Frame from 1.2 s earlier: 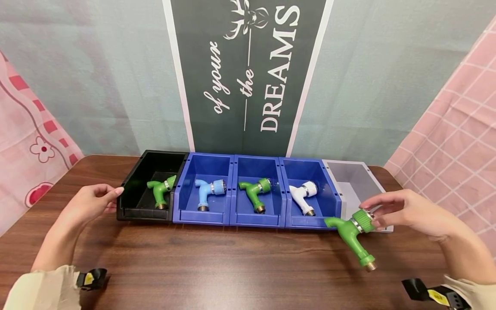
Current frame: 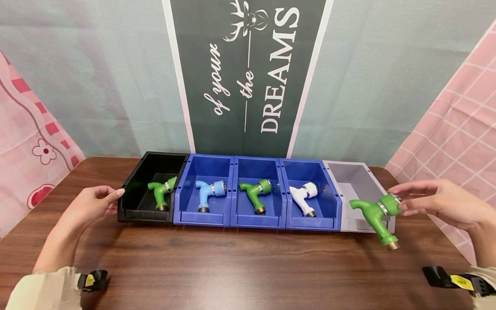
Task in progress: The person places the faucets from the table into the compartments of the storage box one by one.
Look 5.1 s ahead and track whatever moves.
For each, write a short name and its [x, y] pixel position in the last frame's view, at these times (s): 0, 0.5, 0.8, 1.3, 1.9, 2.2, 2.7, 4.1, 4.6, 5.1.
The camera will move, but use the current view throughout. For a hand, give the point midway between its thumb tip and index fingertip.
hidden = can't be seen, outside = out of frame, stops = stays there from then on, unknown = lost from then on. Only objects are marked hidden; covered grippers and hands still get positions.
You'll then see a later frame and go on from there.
green plastic faucet: [375, 214] [371, 208] [367, 204] [361, 197] [355, 189] [351, 186] [349, 190] [347, 195] [346, 196] [349, 199]
right hand: [407, 201] [403, 195] [398, 193] [391, 188] [382, 179] [378, 177] [369, 181] [363, 189] [367, 188] [368, 188]

